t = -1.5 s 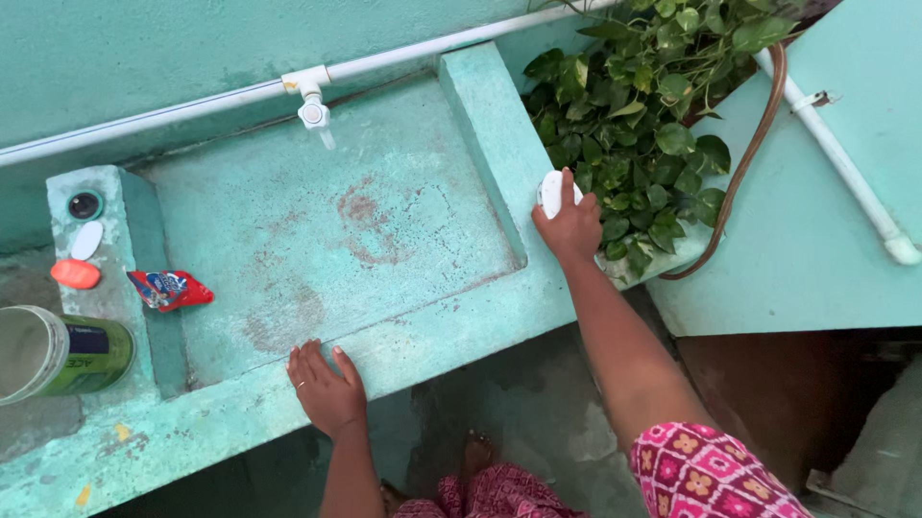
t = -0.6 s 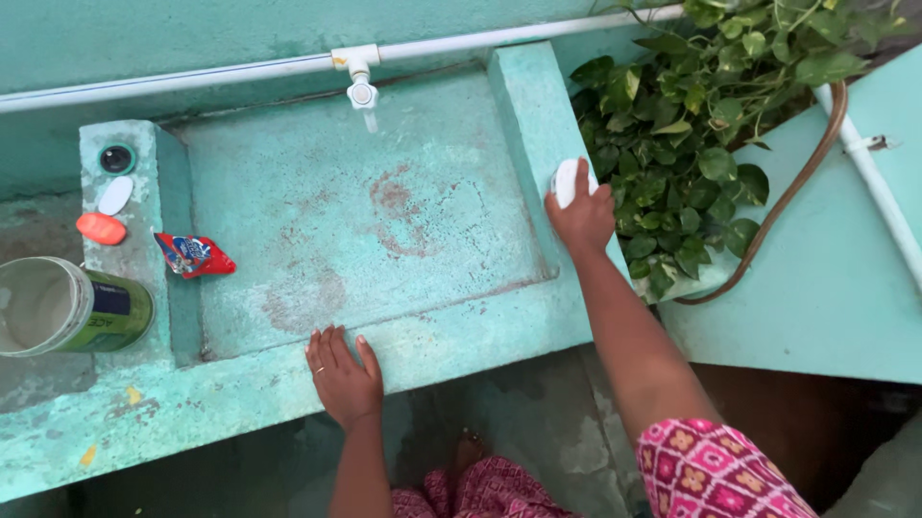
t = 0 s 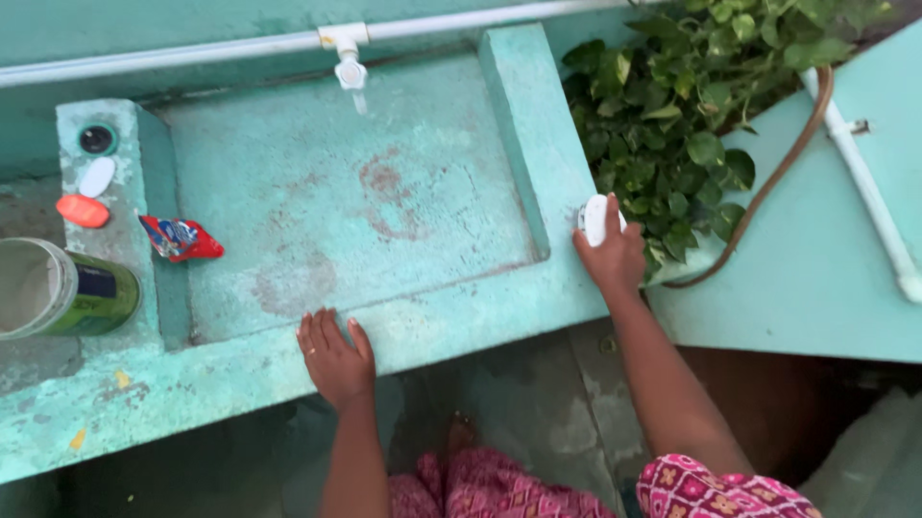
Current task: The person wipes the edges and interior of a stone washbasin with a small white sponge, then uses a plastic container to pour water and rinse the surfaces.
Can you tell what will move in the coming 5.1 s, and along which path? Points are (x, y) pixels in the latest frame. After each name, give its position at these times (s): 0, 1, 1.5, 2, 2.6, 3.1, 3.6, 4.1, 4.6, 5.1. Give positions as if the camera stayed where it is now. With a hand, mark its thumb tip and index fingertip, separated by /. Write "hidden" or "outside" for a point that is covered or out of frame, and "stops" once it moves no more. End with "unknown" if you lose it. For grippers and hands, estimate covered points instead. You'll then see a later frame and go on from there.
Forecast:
white oval scrub brush: (599, 220) (571, 299) (611, 229) (607, 228) (463, 318) (436, 329) (386, 347) (383, 345) (370, 315) (249, 365)
green plastic container: (60, 291) (60, 291) (60, 291) (60, 291) (60, 291) (77, 296) (65, 369) (31, 415) outside outside
left hand: (350, 320)/(330, 311) (346, 322)/(328, 314) (346, 325)/(330, 317) (350, 326)/(330, 317) (317, 342)/(301, 329) (55, 327)/(48, 339) (28, 409)/(15, 370) outside (66, 345)/(84, 350) (52, 400)/(3, 399)
right hand: (574, 238)/(613, 197) (547, 314)/(581, 274) (586, 242)/(626, 206) (579, 239)/(622, 202) (450, 343)/(462, 290) (413, 348)/(442, 301) (370, 365)/(381, 320) (369, 357)/(377, 316) (349, 336)/(377, 289) (243, 397)/(235, 334)

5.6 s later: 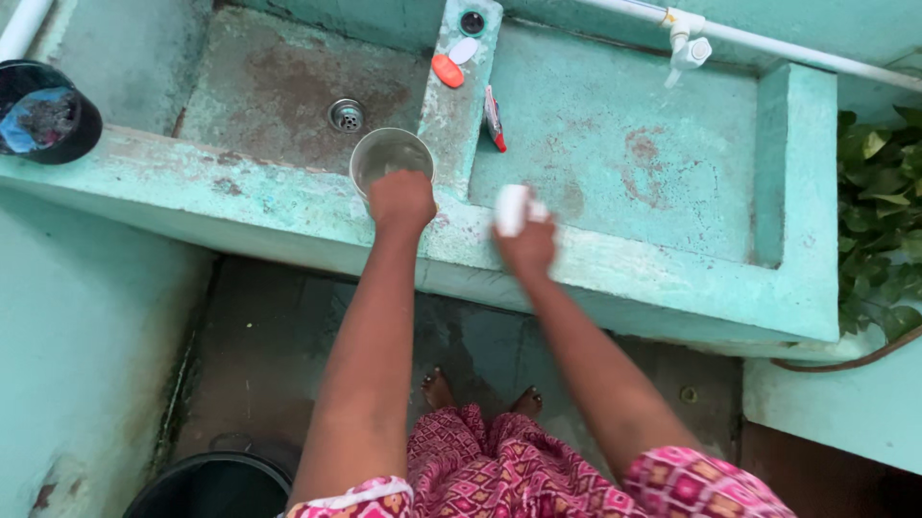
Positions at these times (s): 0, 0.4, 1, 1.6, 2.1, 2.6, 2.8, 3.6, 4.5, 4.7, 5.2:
white oval scrub brush: (516, 211) (578, 241) (463, 237) (576, 231) (646, 245) (450, 229) (527, 237) (575, 243) (755, 301) (796, 300) (739, 277)
left hand: (419, 195)/(419, 195) (418, 190)/(415, 193) (426, 190)/(414, 194) (429, 189)/(414, 192) (430, 188)/(416, 190) (441, 184)/(420, 193) (434, 160)/(420, 183) (562, 259)/(550, 245) (546, 296)/(531, 274) (545, 296)/(537, 288) (545, 301)/(534, 287)
right hand: (493, 228)/(534, 196) (549, 253)/(593, 215) (447, 263)/(468, 210) (548, 238)/(602, 215) (614, 249)/(669, 225) (433, 256)/(458, 204) (505, 255)/(542, 208) (553, 261)/(588, 218) (727, 308)/(776, 277) (763, 298)/(820, 285) (709, 290)/(756, 257)

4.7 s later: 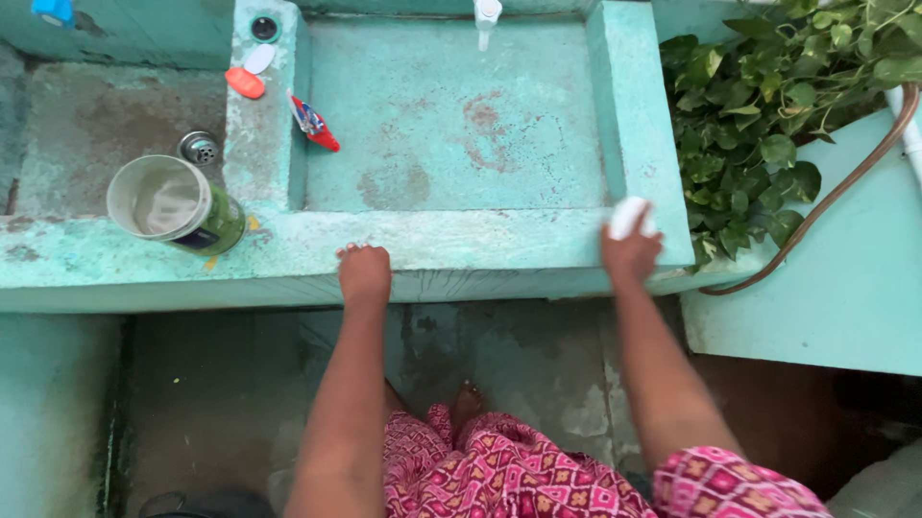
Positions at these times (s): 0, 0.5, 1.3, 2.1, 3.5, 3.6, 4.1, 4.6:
white oval scrub brush: (628, 220) (568, 211) (642, 214) (706, 223) (635, 191) (612, 204) (438, 235) (536, 221)
left hand: (384, 271)/(375, 265) (387, 276)/(375, 265) (387, 275)/(370, 266) (390, 271)/(374, 263) (383, 271)/(361, 249) stops
right hand: (598, 225)/(647, 201) (544, 229)/(579, 187) (617, 227)/(659, 194) (674, 227)/(728, 208) (608, 202)/(650, 165) (585, 216)/(628, 179) (437, 262)/(431, 212) (507, 237)/(549, 194)

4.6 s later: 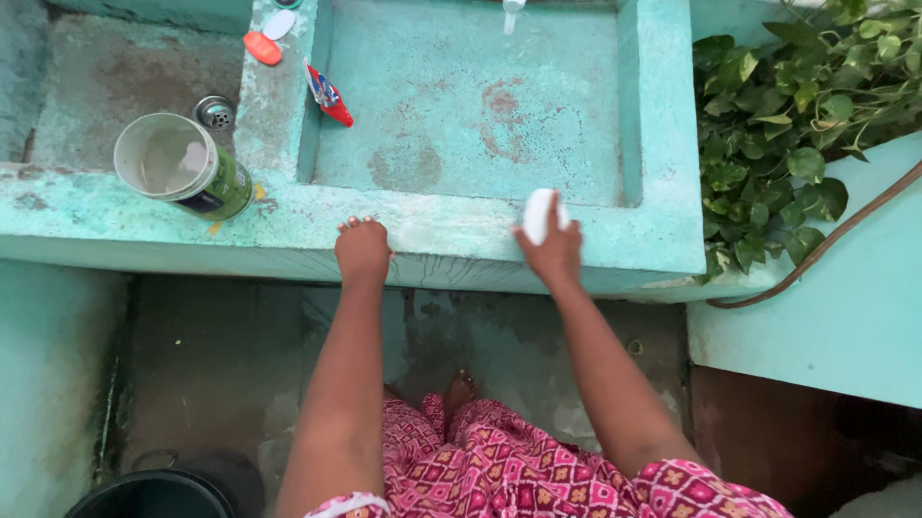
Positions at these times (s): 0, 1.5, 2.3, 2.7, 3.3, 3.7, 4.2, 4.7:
white oval scrub brush: (543, 217) (324, 190) (313, 189) (364, 201) (337, 180) (329, 167) (362, 181) (461, 192)
left hand: (385, 251)/(365, 228) (358, 213)/(330, 171) (341, 211)/(317, 166) (384, 222)/(371, 180) (357, 198)/(338, 159) (355, 182)/(331, 146) (389, 202)/(367, 159) (480, 221)/(470, 174)
right hand: (512, 231)/(559, 190) (604, 216)/(639, 201) (608, 206)/(639, 196) (609, 207)/(638, 197) (610, 200)/(638, 192) (613, 205)/(641, 195) stops

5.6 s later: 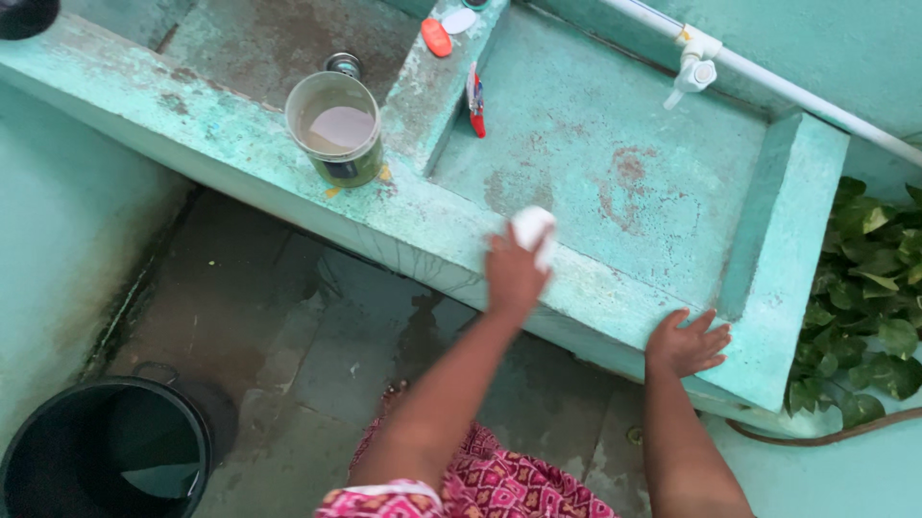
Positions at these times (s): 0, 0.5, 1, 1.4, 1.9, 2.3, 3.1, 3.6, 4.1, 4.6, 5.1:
white oval scrub brush: (533, 235) (406, 192) (575, 274) (565, 271) (564, 273) (641, 286) (642, 285) (629, 278) (624, 278) (506, 235) (501, 281)
left hand: (547, 268)/(549, 221) (433, 224)/(423, 177) (571, 305)/(587, 256) (530, 243)/(498, 202) (474, 277)/(426, 201) (418, 235)/(424, 188) (425, 246)/(436, 185) (423, 247)/(435, 186) stops
right hand: (684, 309)/(715, 309) (686, 308)/(716, 308) (688, 306)/(718, 306) (689, 304)/(719, 305) (555, 249)/(600, 241) (619, 282)/(674, 255) (613, 293)/(663, 269) (604, 292)/(656, 258) (602, 291)/(652, 258) (494, 258)/(514, 209) (505, 311)/(497, 261)

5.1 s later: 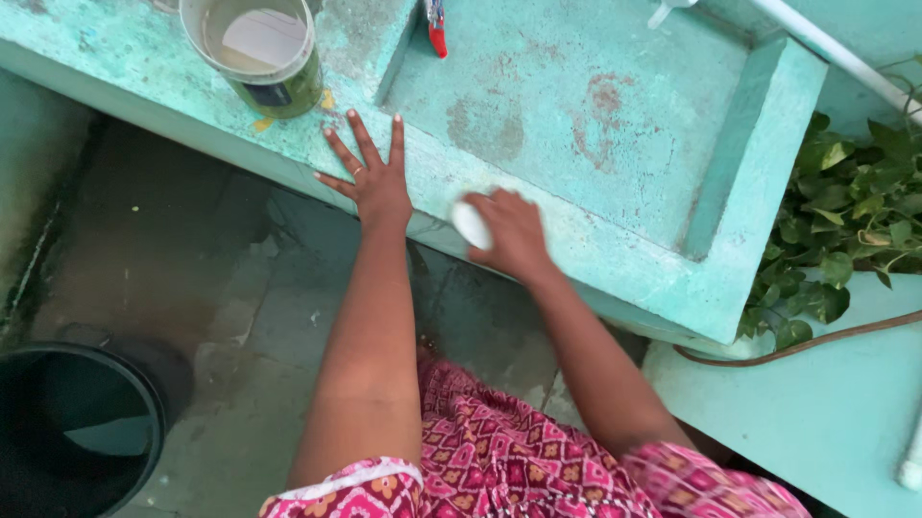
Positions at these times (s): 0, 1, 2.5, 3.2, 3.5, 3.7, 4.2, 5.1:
white oval scrub brush: (474, 224) (496, 233) (455, 153) (492, 174) (485, 205) (600, 223) (461, 149) (465, 213)
right hand: (475, 255)/(467, 201) (497, 260)/(493, 209) (429, 178)/(452, 125) (465, 185)/(494, 135) (469, 224)/(481, 164) (575, 227)/(614, 186) (440, 166)/(463, 112) (449, 221)/(472, 175)

